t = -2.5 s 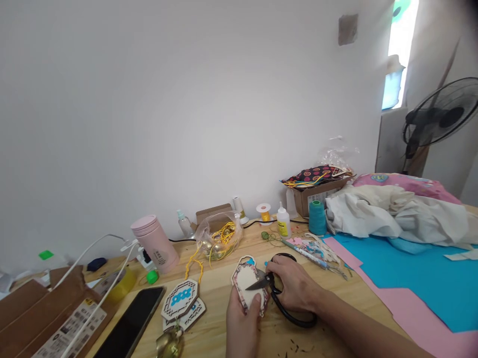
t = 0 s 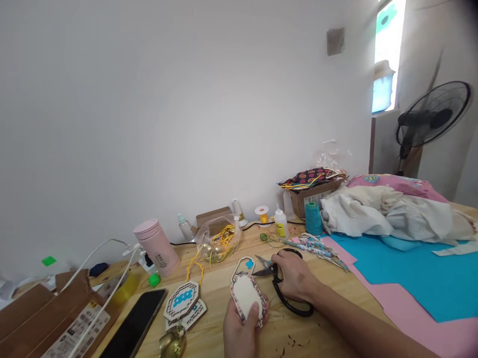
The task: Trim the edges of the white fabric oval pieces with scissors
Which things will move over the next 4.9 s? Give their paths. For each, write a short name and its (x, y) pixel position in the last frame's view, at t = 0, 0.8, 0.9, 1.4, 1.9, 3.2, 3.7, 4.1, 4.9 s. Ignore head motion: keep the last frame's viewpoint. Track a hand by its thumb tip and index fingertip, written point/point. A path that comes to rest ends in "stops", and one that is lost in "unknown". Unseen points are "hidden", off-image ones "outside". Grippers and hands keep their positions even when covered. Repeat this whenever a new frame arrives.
black-handled scissors: (276, 274) (271, 283) (271, 283) (273, 276) (273, 272) (273, 282) (273, 281) (274, 266) (286, 266)
white fabric oval piece with floral edging: (248, 298) (248, 292) (248, 293) (247, 301) (245, 297) (257, 308) (257, 307) (255, 307) (263, 274)
left hand: (261, 299)/(250, 291) (255, 292)/(244, 280) (256, 293)/(245, 281) (257, 302)/(244, 285) (245, 293)/(239, 284) (262, 293)/(255, 286) (260, 292)/(254, 285) (256, 292)/(251, 285) (280, 333)/(263, 312)
right hand: (279, 279)/(274, 269) (273, 290)/(267, 278) (272, 291)/(268, 279) (276, 283)/(271, 273) (276, 279)/(271, 269) (275, 287)/(270, 276) (274, 289)/(270, 278) (274, 271)/(269, 260) (268, 259)/(265, 244)

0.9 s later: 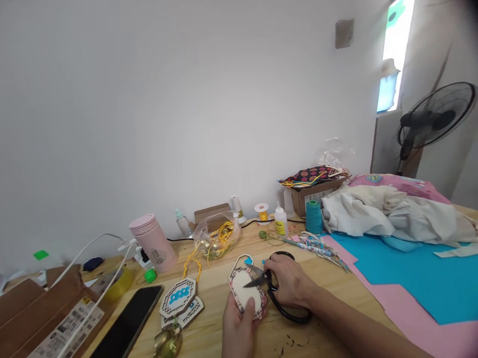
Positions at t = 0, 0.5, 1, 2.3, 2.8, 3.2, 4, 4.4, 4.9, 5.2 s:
black-handled scissors: (270, 281) (272, 275) (273, 271) (273, 280) (272, 280) (274, 264) (287, 265) (287, 258) (271, 274) (271, 277)
white fabric oval piece with floral edging: (247, 291) (246, 300) (243, 295) (257, 307) (256, 307) (254, 306) (263, 273) (262, 269) (259, 299) (259, 305)
left hand: (255, 292)/(244, 279) (257, 302)/(243, 284) (244, 292)/(238, 282) (262, 293)/(254, 285) (260, 291)/(253, 284) (255, 291)/(250, 283) (280, 333)/(262, 311) unknown
right hand: (271, 290)/(267, 278) (276, 282)/(271, 271) (276, 278)/(271, 268) (274, 285)/(270, 274) (274, 287)/(270, 277) (274, 269)/(269, 258) (268, 258)/(266, 242) (268, 255)/(267, 242) (267, 274)/(257, 260) (266, 280)/(255, 268)

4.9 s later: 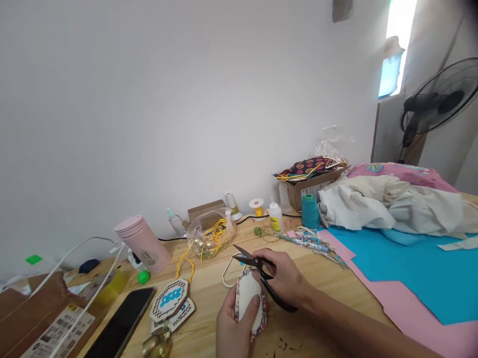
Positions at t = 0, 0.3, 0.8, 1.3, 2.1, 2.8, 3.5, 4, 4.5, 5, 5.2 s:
white fabric oval piece with floral edging: (250, 300) (251, 306) (252, 305) (254, 309) (251, 307) (250, 305) (248, 304) (241, 305) (239, 308) (226, 307) (228, 306)
left hand: (258, 291)/(248, 276) (256, 298)/(246, 282) (257, 300)/(247, 283) (260, 302)/(252, 281) (253, 299)/(244, 284) (253, 299)/(245, 284) (251, 299)/(242, 285) (243, 300)/(235, 290) (240, 301)/(231, 289) (229, 302)/(222, 291) (231, 303)/(222, 292)
right hand: (259, 274)/(248, 260) (258, 280)/(247, 268) (261, 274)/(249, 262) (261, 280)/(247, 267) (260, 270)/(250, 260) (262, 272)/(247, 262) (265, 272)/(253, 263) (262, 276)/(252, 268) (256, 280)/(259, 272) (259, 286)/(263, 284) (259, 286)/(264, 285)

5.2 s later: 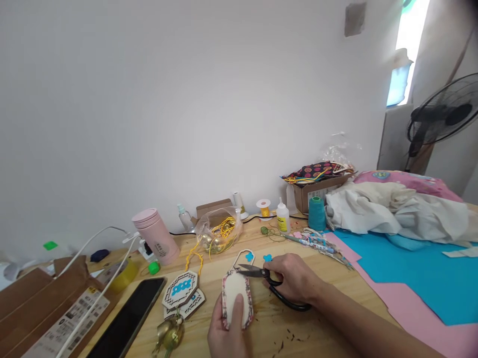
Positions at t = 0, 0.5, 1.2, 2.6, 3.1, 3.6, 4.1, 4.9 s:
black-handled scissors: (267, 276) (268, 277) (275, 266) (273, 273) (271, 274) (270, 275) (270, 273) (272, 271)
left hand: (241, 294)/(231, 284) (241, 292)/(228, 282) (241, 292)/(228, 282) (248, 284)/(235, 271) (253, 291)/(241, 274) (250, 289)/(240, 273) stops
right hand: (268, 281)/(272, 281) (269, 279)/(271, 280) (269, 270)/(271, 271) (270, 284)/(268, 266) (270, 282)/(267, 270) (272, 282)/(266, 270) (273, 281)/(266, 268) (277, 277)/(268, 265)

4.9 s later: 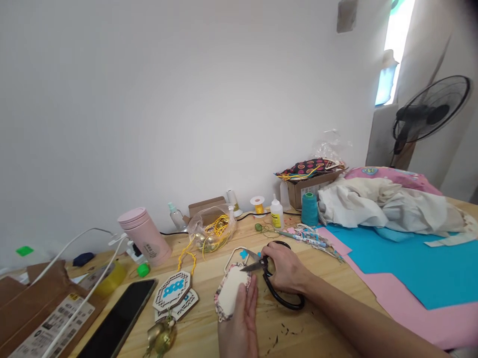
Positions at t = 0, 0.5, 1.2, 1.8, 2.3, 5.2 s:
black-handled scissors: (267, 267) (269, 262) (266, 267) (270, 258) (270, 264) (270, 264)
right hand: (271, 274)/(262, 262) (269, 268)/(264, 258) (270, 275)/(262, 262) (271, 262)/(265, 249) (258, 259)/(252, 261) (337, 320)/(327, 304)

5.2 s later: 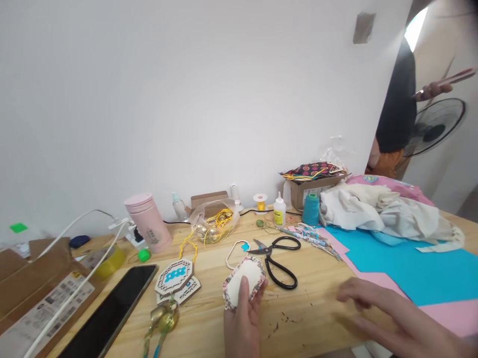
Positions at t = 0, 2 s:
white fabric oval piece with floral edging: (243, 281) (261, 285)
left hand: (247, 279)/(241, 266) (268, 268)/(267, 263)

